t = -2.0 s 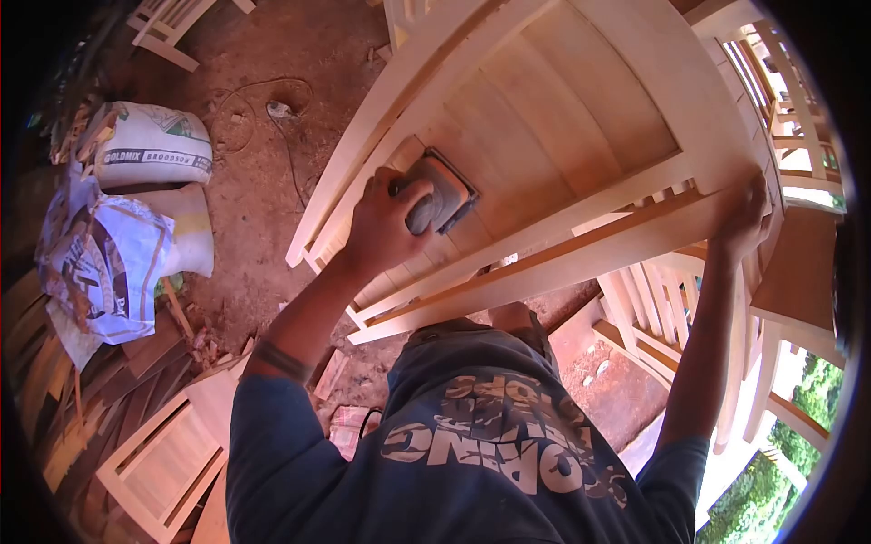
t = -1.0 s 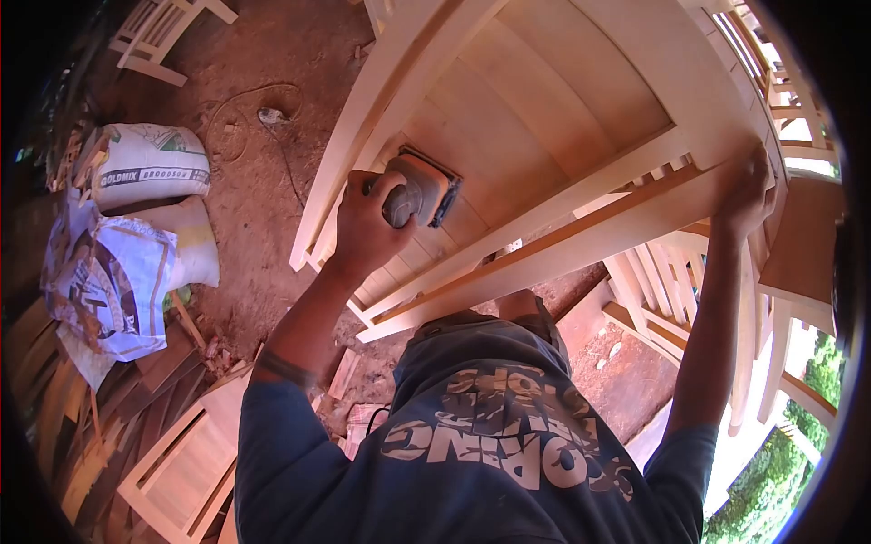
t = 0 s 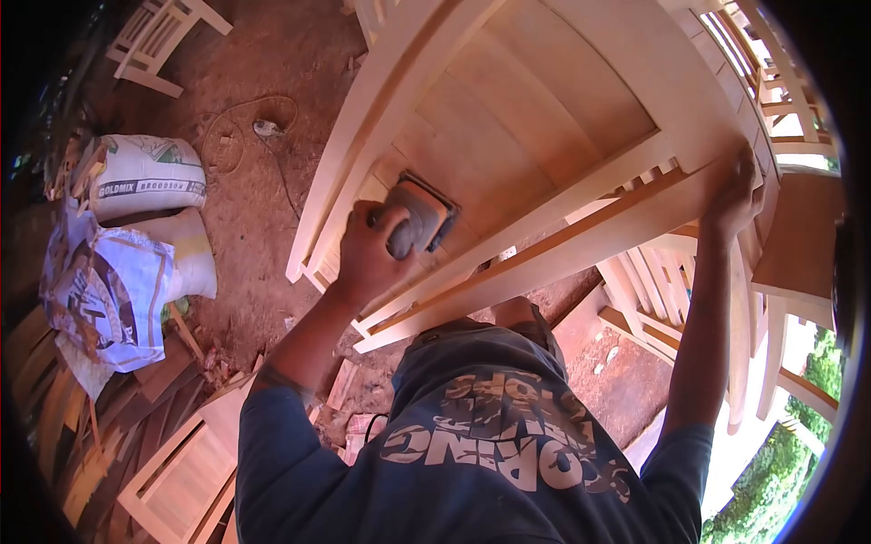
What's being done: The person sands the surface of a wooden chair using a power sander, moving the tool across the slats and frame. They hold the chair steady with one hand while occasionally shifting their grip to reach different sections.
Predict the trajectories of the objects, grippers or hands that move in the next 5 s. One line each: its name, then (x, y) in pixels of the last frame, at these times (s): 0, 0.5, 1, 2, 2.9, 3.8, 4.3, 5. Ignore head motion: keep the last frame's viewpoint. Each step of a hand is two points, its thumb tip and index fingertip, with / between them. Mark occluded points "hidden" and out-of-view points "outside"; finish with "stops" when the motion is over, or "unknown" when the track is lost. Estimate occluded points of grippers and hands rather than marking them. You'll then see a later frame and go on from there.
orange and grey power sander: (416, 216) (424, 189) (428, 196) (413, 193) (427, 171) (429, 170) (427, 177) (412, 202)
left hand: (408, 245)/(406, 214) (415, 215)/(407, 177) (418, 220)/(408, 182) (402, 215)/(395, 177) (416, 200)/(416, 163) (415, 196)/(416, 158) (413, 207)/(417, 170) (401, 231)/(398, 198)

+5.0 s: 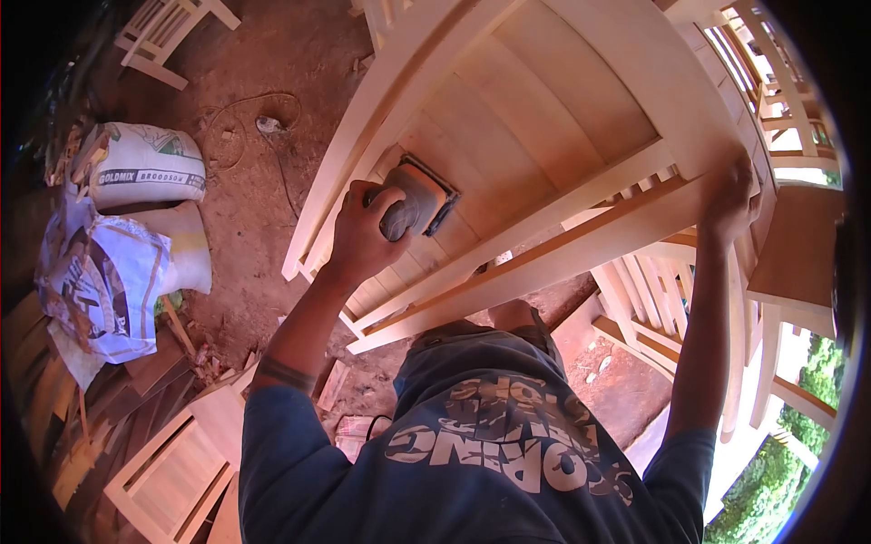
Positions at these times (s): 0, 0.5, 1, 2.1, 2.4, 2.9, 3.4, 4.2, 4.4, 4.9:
orange and grey power sander: (415, 200) (399, 236) (417, 230) (413, 251) (427, 231) (425, 242) (422, 240) (431, 239) (419, 248) (419, 247)
left hand: (403, 229)/(401, 195) (391, 264)/(389, 238) (406, 260)/(406, 229) (411, 273)/(412, 245) (421, 257)/(425, 227) (419, 270)/(426, 244) (416, 272)/(427, 246) (426, 269)/(435, 242) (412, 280)/(423, 255) (416, 277)/(425, 253)
right hand: (748, 157)/(739, 147) (750, 161)/(739, 144) (743, 157)/(737, 144) (579, 213)/(620, 227) (580, 214)/(614, 233) stops

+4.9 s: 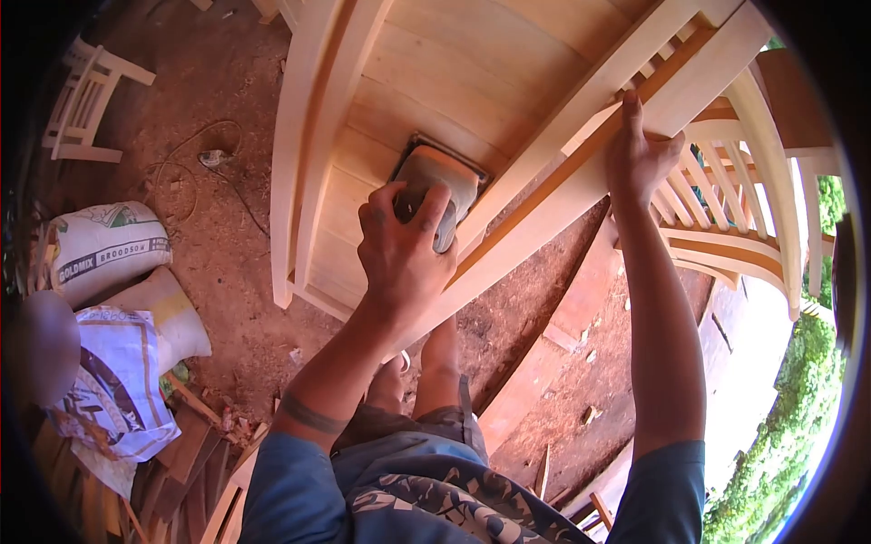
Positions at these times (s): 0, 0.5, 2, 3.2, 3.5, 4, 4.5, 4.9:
orange and grey power sander: (438, 186) (421, 208) (420, 195) (427, 170) (406, 157) (428, 170) (426, 166) (375, 161)
left hand: (444, 232)/(451, 187) (426, 245)/(425, 204) (417, 227)/(409, 187) (424, 200)/(423, 154) (406, 185)/(396, 135) (420, 202)/(420, 153) (418, 198)/(415, 150) (367, 191)/(361, 145)

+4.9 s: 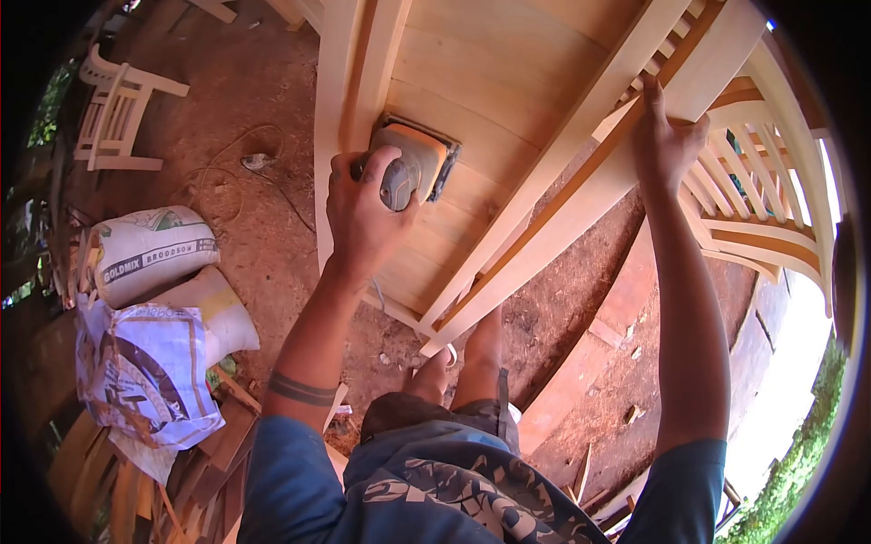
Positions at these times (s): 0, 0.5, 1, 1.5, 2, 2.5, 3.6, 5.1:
orange and grey power sander: (410, 160) (407, 156) (410, 148) (406, 164) (409, 163) (407, 159) (401, 155) (434, 162)
left hand: (404, 189)/(394, 146) (399, 185)/(388, 143) (404, 175)/(391, 129) (397, 192)/(385, 150) (407, 190)/(383, 148) (405, 186)/(381, 144) (397, 185)/(384, 141) (435, 199)/(426, 154)

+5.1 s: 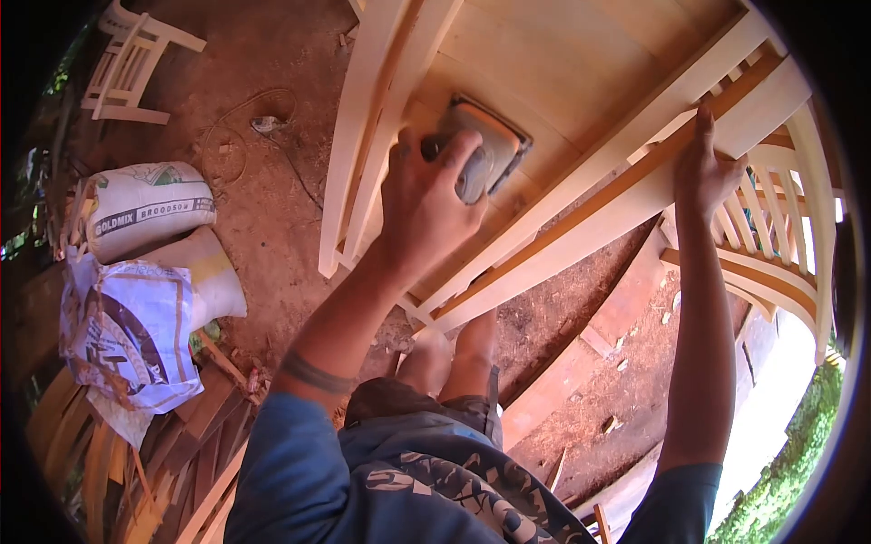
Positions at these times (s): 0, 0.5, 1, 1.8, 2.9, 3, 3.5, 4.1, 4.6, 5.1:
orange and grey power sander: (479, 147) (485, 130) (483, 126) (442, 170) (470, 202) (477, 189) (483, 188) (471, 192) (487, 197) (489, 193)
left hand: (471, 185)/(473, 137) (476, 163)/(476, 113) (470, 161)/(471, 108) (436, 204)/(432, 165) (465, 238)/(468, 203) (473, 225)/(475, 186) (476, 226)/(479, 186) (470, 228)/(469, 191) (484, 238)/(492, 203) (489, 235)/(493, 199)

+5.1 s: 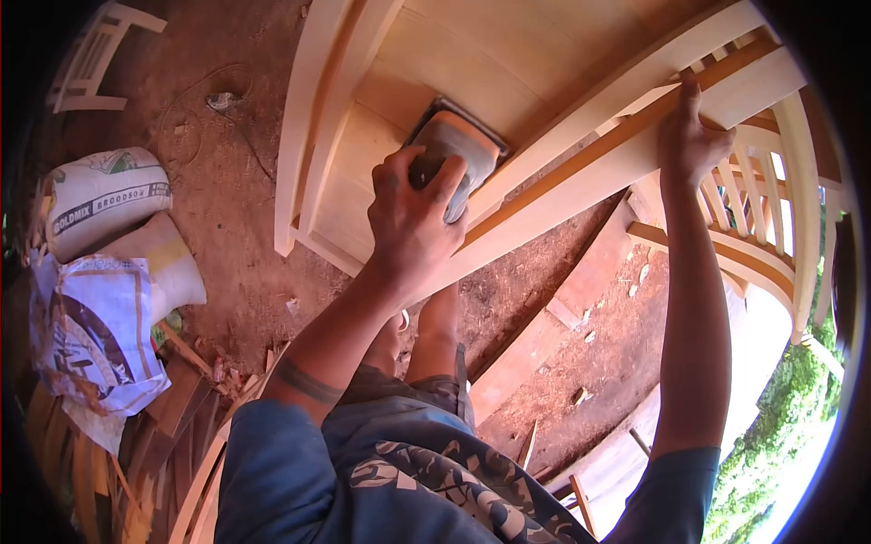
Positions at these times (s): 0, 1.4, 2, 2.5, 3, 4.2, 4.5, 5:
orange and grey power sander: (455, 152) (421, 185) (412, 175) (403, 173) (377, 144) (374, 132) (382, 109) (386, 104)
left hand: (454, 199)/(460, 158) (420, 220)/(418, 183) (415, 206)/(399, 165) (407, 202)/(390, 164) (373, 176)/(356, 136) (364, 163)/(359, 121) (370, 149)/(366, 100) (376, 141)/(371, 94)

